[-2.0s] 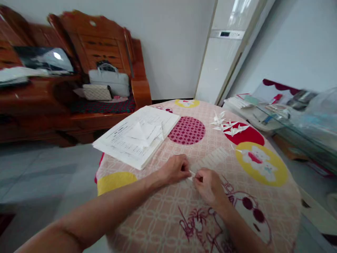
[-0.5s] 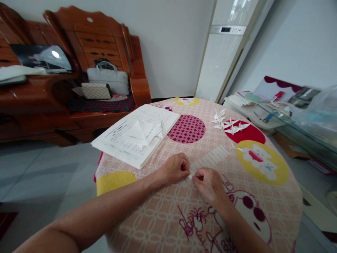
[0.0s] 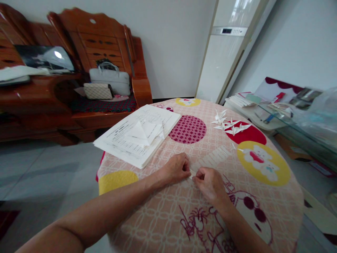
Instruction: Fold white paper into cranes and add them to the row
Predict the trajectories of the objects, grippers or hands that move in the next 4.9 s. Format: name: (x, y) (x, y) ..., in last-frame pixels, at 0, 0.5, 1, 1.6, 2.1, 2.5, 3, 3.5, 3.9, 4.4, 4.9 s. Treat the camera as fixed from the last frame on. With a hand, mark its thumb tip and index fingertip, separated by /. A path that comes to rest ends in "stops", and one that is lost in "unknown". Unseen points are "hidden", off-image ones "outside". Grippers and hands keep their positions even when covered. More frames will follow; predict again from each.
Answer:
left hand: (188, 173)/(186, 174) (188, 173)/(187, 174) (189, 174)/(186, 174) (180, 170)/(187, 170) (187, 170)/(191, 166) (186, 169)/(187, 166) (187, 170)/(188, 168) (195, 170)/(196, 155) (200, 172)/(192, 173) (198, 169)/(191, 172) (202, 172)/(195, 173)
right hand: (195, 177)/(196, 181) (201, 181)/(200, 185) (196, 178)/(201, 184) (197, 177)/(199, 181) (196, 175)/(199, 178) (196, 175)/(198, 178) (203, 171)/(203, 169) (199, 174)/(197, 177) (199, 173)/(198, 177) (198, 173)/(197, 177) (201, 171)/(199, 174)

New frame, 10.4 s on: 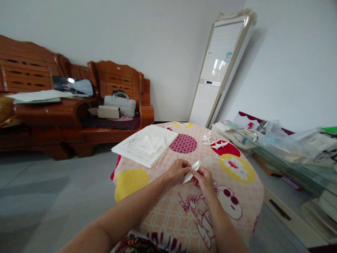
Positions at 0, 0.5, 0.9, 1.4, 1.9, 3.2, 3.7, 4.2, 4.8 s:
left hand: (192, 170)/(191, 173) (192, 168)/(190, 170) (195, 168)/(191, 169) (196, 169)/(191, 169) (195, 168)/(192, 170) (194, 167)/(191, 170) (195, 170)/(192, 173) (196, 173)/(191, 176) (194, 178)/(189, 178)

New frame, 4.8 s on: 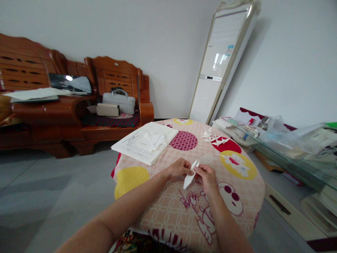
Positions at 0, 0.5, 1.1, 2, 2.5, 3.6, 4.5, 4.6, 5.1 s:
white folded paper: (191, 174) (189, 167) (192, 169) (193, 172) (192, 173) (192, 174) stops
left hand: (194, 175)/(190, 175) (191, 166)/(187, 167) (193, 168)/(188, 170) (195, 166)/(194, 170) (195, 167)/(192, 170) (193, 166)/(191, 170) (193, 163)/(193, 163) stops

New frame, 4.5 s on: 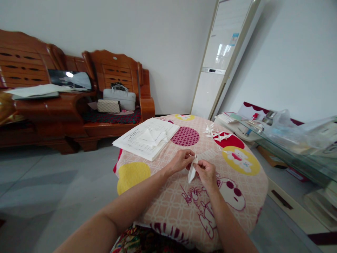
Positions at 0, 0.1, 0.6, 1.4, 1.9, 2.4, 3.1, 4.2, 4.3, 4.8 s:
left hand: (195, 158)/(195, 159) (195, 158)/(194, 159) (195, 157)/(194, 158) (193, 160)/(194, 161) (195, 158)/(194, 161) (195, 163)/(197, 158) (195, 161)/(193, 160) (193, 160)/(188, 165) (194, 161)/(188, 166) (188, 166)/(186, 166)
right hand: (195, 164)/(196, 169) (194, 164)/(196, 169) (194, 164)/(196, 169) (193, 163)/(197, 170) (194, 163)/(196, 168) (197, 160)/(196, 167) (193, 164)/(193, 170) (193, 163)/(193, 168) (192, 163)/(192, 169) (193, 169)/(189, 170)

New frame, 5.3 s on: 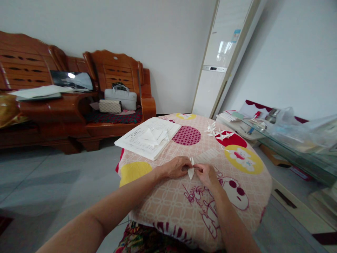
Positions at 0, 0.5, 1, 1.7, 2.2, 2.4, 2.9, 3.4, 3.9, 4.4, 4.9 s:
left hand: (186, 171)/(192, 171) (189, 173)/(191, 173) (188, 168)/(191, 170) (189, 166)/(188, 168) (189, 166)/(188, 167) (189, 166)/(188, 167) (188, 163)/(187, 166) (188, 164)/(187, 166) (187, 164)/(187, 165) (187, 164)/(187, 164) (188, 164)/(187, 162)
right hand: (196, 170)/(191, 168) (196, 171)/(191, 168) (196, 172)/(191, 169) (195, 168)/(196, 174) (195, 166)/(196, 173) (195, 166)/(195, 171) (195, 165)/(194, 168) stops

